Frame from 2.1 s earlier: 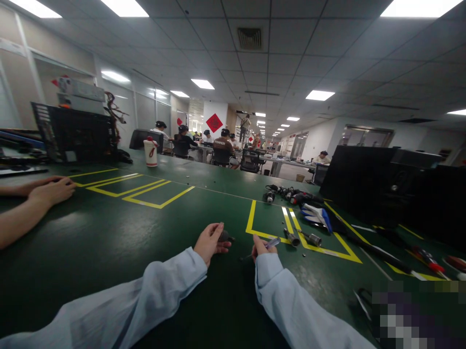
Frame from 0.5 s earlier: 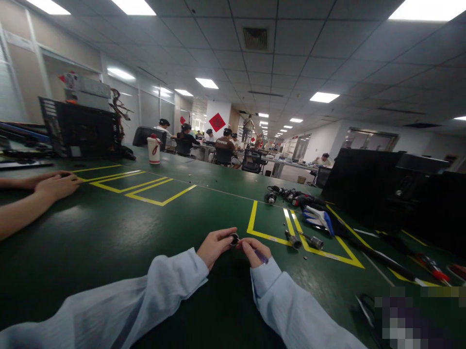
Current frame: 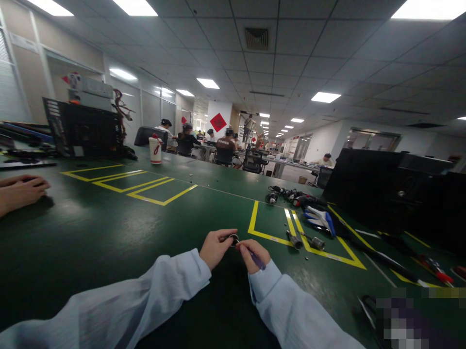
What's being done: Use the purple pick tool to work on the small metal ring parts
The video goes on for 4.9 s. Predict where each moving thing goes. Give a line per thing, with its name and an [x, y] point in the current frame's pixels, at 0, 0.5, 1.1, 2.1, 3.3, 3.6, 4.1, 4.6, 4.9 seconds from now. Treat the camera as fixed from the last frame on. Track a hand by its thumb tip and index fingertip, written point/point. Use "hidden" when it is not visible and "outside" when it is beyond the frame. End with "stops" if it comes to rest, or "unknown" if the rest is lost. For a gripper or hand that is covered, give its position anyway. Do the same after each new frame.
purple pick tool: [256, 259] [253, 263] [256, 264] [252, 265] [251, 266] [252, 263] [255, 251] [280, 241] [294, 234]
metal ring part with shaft: [234, 240] [233, 241] [233, 242] [233, 242] [233, 244] [234, 243] [252, 245] [267, 240] [279, 236]
left hand: [235, 239]/[239, 231] [233, 239]/[239, 232] [234, 240]/[239, 232] [234, 241]/[239, 233] [234, 241]/[239, 236] [236, 244]/[240, 232] [239, 252]/[244, 234] [239, 253]/[244, 240] [239, 253]/[245, 243]
right hand: [242, 246]/[235, 248] [241, 249]/[233, 253] [244, 250]/[235, 257] [243, 250]/[233, 252] [243, 251]/[235, 256] [243, 251]/[238, 250] [254, 248]/[249, 243] [281, 241]/[279, 238] [290, 236]/[291, 232]

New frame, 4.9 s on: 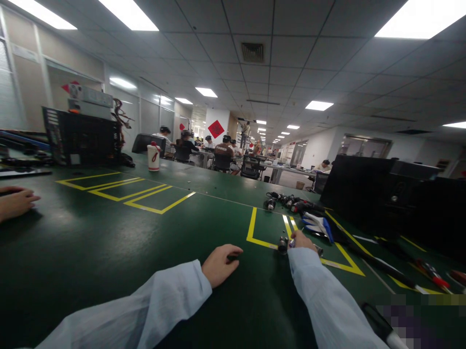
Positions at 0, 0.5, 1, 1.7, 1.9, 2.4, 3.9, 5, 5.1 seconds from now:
purple pick tool: [293, 241] [297, 240] [251, 260] [258, 250] [259, 251] [274, 254] [268, 256] [251, 272] [250, 274]
metal ring part with shaft: hidden hidden [240, 256] [233, 258] [234, 261] [230, 255] [229, 251] stops
left hand: [238, 262]/[245, 252] [239, 262]/[245, 252] [236, 264]/[244, 251] [231, 269]/[243, 255] [229, 268]/[244, 257] [227, 261]/[238, 249] [229, 259]/[234, 242] [228, 252]/[231, 242] [229, 252]/[231, 242]
right hand: [290, 243]/[290, 239] [293, 239]/[294, 239] [240, 255]/[246, 258] [252, 242]/[251, 244] [254, 243]/[252, 243] [262, 238]/[256, 247] [248, 248]/[249, 266] [237, 263]/[229, 261] [237, 264]/[229, 262]

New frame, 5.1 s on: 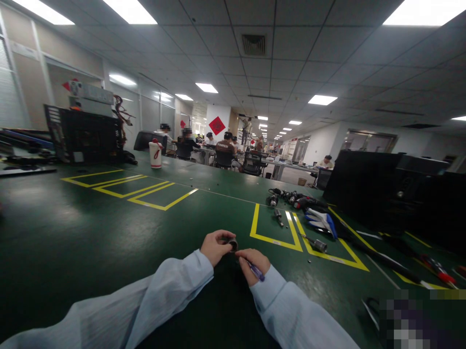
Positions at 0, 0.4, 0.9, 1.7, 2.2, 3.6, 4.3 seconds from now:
purple pick tool: [254, 269] [253, 271] [252, 271] [253, 269] [257, 266] [257, 273] [273, 258]
right hand: [241, 259]/[233, 257] [242, 260]/[233, 257] [240, 260]/[231, 255] [241, 258]/[234, 253] [242, 256]/[234, 255] [244, 260]/[234, 262] [256, 253]/[250, 260]

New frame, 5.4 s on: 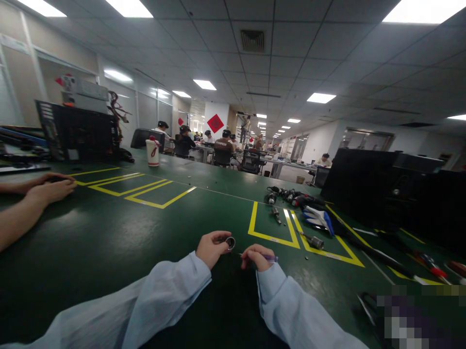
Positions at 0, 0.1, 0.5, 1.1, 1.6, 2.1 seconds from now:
purple pick tool: [267, 258] [270, 254] [267, 255] [266, 256] [263, 261] [253, 276]
metal ring part with shaft: [230, 242] [228, 242] [232, 255] stops
left hand: [231, 246]/[231, 236] [230, 245]/[230, 235] [233, 256]/[235, 244] [232, 256]/[234, 244] [235, 253]/[236, 241] [232, 250]/[235, 242]
right hand: [247, 253]/[243, 259] [250, 256]/[247, 264] [248, 262]/[245, 268] [249, 260]/[244, 268] [244, 250]/[239, 258] [239, 259]/[232, 266]

